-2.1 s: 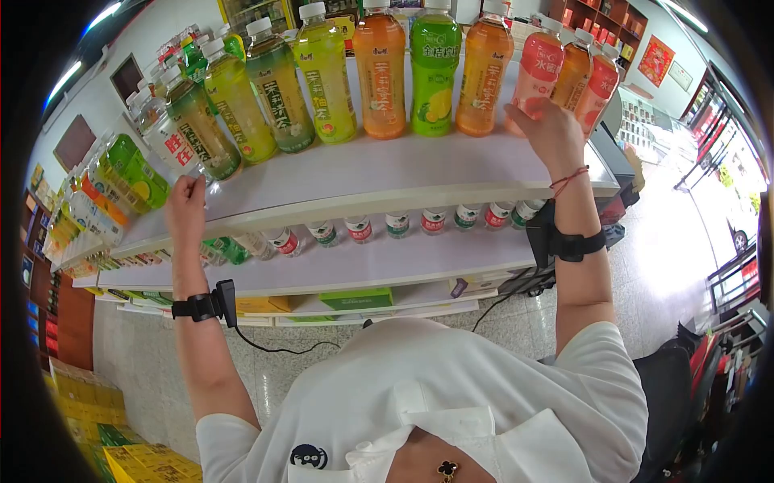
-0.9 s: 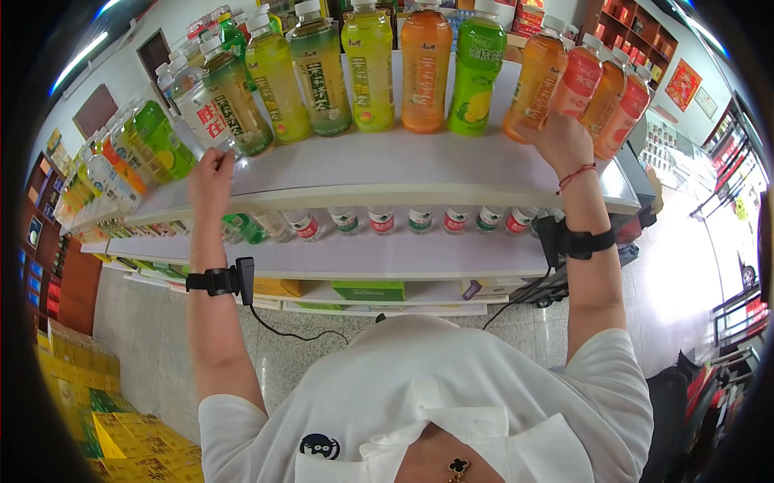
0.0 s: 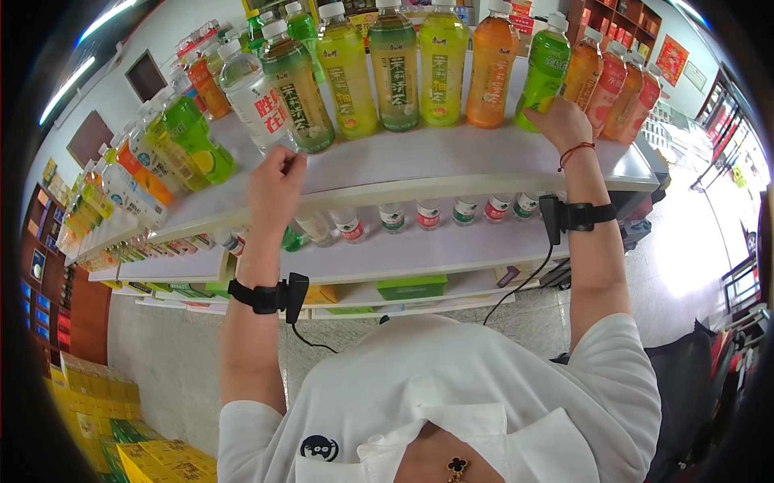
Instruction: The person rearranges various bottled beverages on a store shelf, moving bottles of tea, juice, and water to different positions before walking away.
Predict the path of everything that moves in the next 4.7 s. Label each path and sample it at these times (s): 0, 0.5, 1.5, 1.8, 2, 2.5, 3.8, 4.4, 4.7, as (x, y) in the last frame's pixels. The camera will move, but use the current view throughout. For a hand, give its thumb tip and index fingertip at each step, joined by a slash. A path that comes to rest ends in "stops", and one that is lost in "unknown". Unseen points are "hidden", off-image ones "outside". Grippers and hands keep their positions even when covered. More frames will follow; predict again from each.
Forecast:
amber honey tea bottle: (491, 69) (491, 69) (499, 67) (500, 68) (500, 69) (510, 68) (499, 68) stops
yellow-green tea bottle: (443, 65) (443, 65) (443, 65) (443, 65) (443, 65) (443, 65) (468, 67) (458, 67) (450, 65)
right hand: (528, 112)/(550, 116) (520, 111)/(547, 114) (486, 97)/(514, 102) (481, 103)/(516, 103) (484, 100)/(518, 98) (492, 101)/(522, 106) (452, 106)/(482, 105) (453, 106)/(490, 104) (392, 112)/(428, 95)

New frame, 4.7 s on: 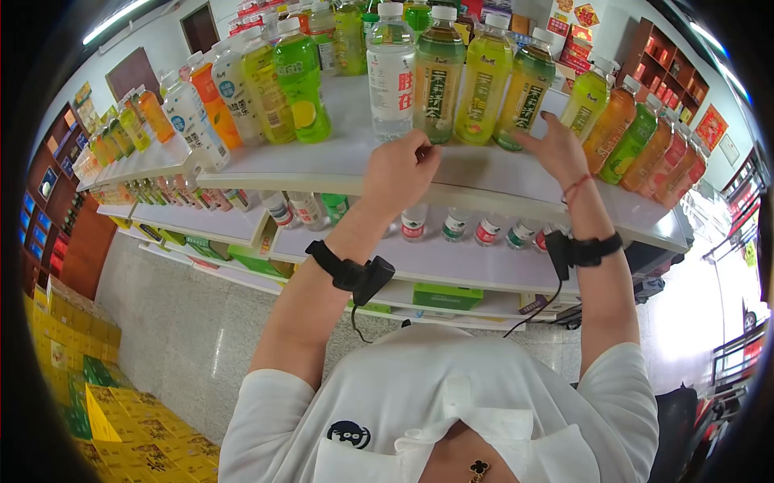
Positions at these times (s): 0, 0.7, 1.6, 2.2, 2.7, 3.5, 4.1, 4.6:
dark green jasmine tea bottle: (526, 94) (545, 101) stops
yellow-green tea bottle: (484, 83) (484, 83) (499, 88) stops
dark green jasmine tea bottle: (438, 78) (438, 78) (438, 78) (438, 78) (438, 78) (438, 78) (446, 79) (454, 79)
clear water bottle with red lettering: (392, 76) (392, 76) (392, 76) (392, 76) (392, 76) (392, 76) (401, 74) (412, 72)
left hand: (436, 152)/(424, 154) (433, 149)/(421, 152) (433, 151)/(421, 153) (433, 152)/(423, 156) (434, 155)/(424, 156) (399, 119)/(363, 95) (414, 122)/(389, 96) (421, 122)/(390, 96)
right hand: (517, 132)/(544, 127) (521, 133)/(544, 135) (477, 119)/(507, 123) (480, 122)/(513, 122) (487, 145)/(483, 118) (487, 136)/(482, 121) (455, 139)/(471, 137) (458, 136)/(473, 132)

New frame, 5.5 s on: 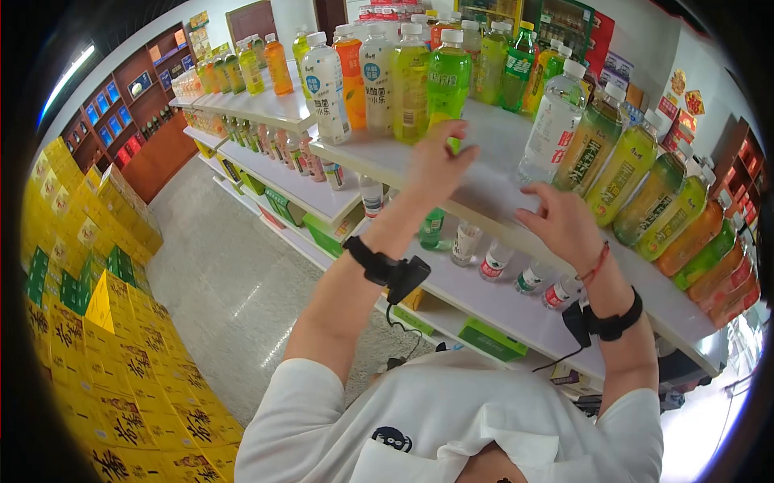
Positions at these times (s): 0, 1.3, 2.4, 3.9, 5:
green lemon drink bottle: (447, 92) (489, 105) (512, 113) stops
white yogurt drink bottle: (325, 91) (325, 91) (324, 80) (468, 97) (464, 99)
left hand: (477, 158)/(466, 126) (473, 152)/(458, 140) (346, 105)/(311, 91) (473, 119)/(449, 107) (420, 113)/(393, 107)
right hand: (521, 216)/(531, 197) (477, 160)/(500, 155) (493, 189)/(501, 174) stops

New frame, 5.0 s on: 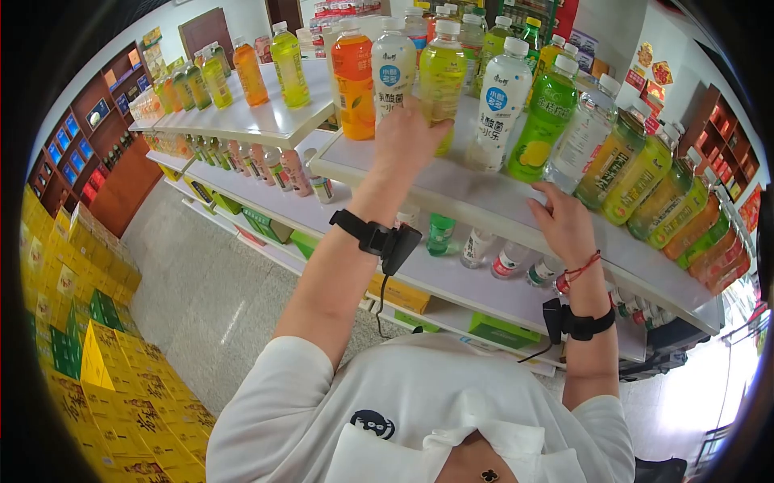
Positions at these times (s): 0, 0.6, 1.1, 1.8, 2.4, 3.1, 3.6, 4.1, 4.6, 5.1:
yellow-green tea bottle: (441, 87) (458, 92) (456, 92) (452, 93) stops
white yogurt drink bottle: (393, 77) (393, 77) (393, 77) (393, 77) (393, 77) (393, 77) (393, 83) (396, 84) (407, 85) (407, 87)
left hand: (449, 123)/(415, 116) (460, 129)/(429, 114) (456, 130)/(434, 111) (456, 133)/(426, 104) (458, 134)/(423, 98) (443, 128)/(436, 101) (398, 117)/(362, 96) (408, 118)/(375, 105) (421, 120)/(388, 104) (370, 112)/(337, 101)

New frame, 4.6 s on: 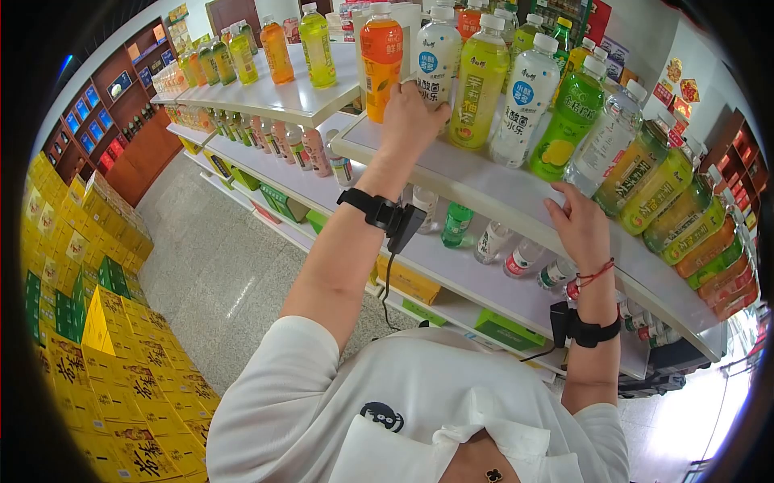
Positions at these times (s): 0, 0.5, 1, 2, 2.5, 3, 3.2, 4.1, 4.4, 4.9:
orange juice bottle: (382, 65) (382, 64) (394, 66) (393, 66) (391, 64) (393, 60) (396, 64) (401, 78) stops
left hand: (447, 108)/(415, 90) (396, 97)/(363, 83) (402, 102)/(380, 89) (400, 105)/(380, 88) (395, 105)/(379, 92) (401, 111)/(385, 93) (399, 109)/(384, 87) (388, 205)/(372, 177) (462, 302)/(463, 277) (532, 349)/(534, 335)
right hand: (551, 204)/(557, 190) (550, 205)/(557, 189) (550, 203)/(556, 188) (551, 204)/(557, 190) (549, 203)/(556, 188) (562, 203)/(566, 189) (578, 266)/(581, 257) outside outside outside

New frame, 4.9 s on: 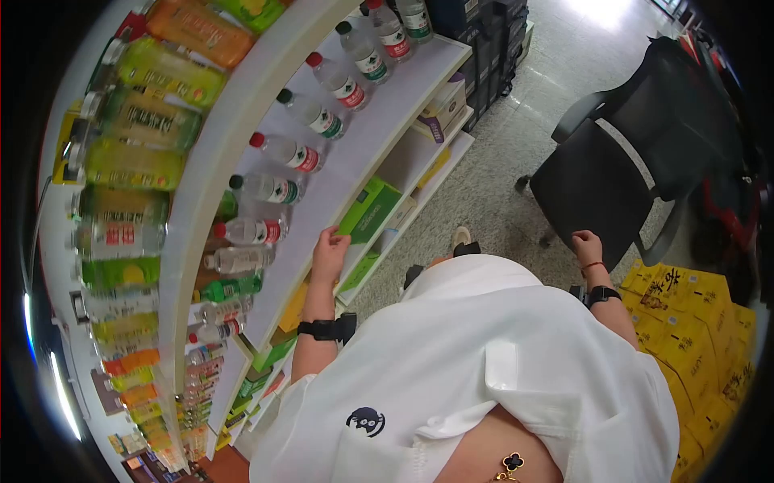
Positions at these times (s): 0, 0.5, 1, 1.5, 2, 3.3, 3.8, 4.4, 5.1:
left hand: (347, 238)/(338, 227) (414, 153)/(410, 148) (497, 104)/(489, 103) (516, 86)/(506, 88) (492, 51)/(485, 55) (555, 5)/(550, 12) outside outside outside
right hand: (575, 237)/(574, 234) (591, 226)/(590, 225) (628, 197)/(626, 198) (623, 128)/(621, 129) (585, 53)/(582, 55) (534, 2)/(533, 3) outside outside outside

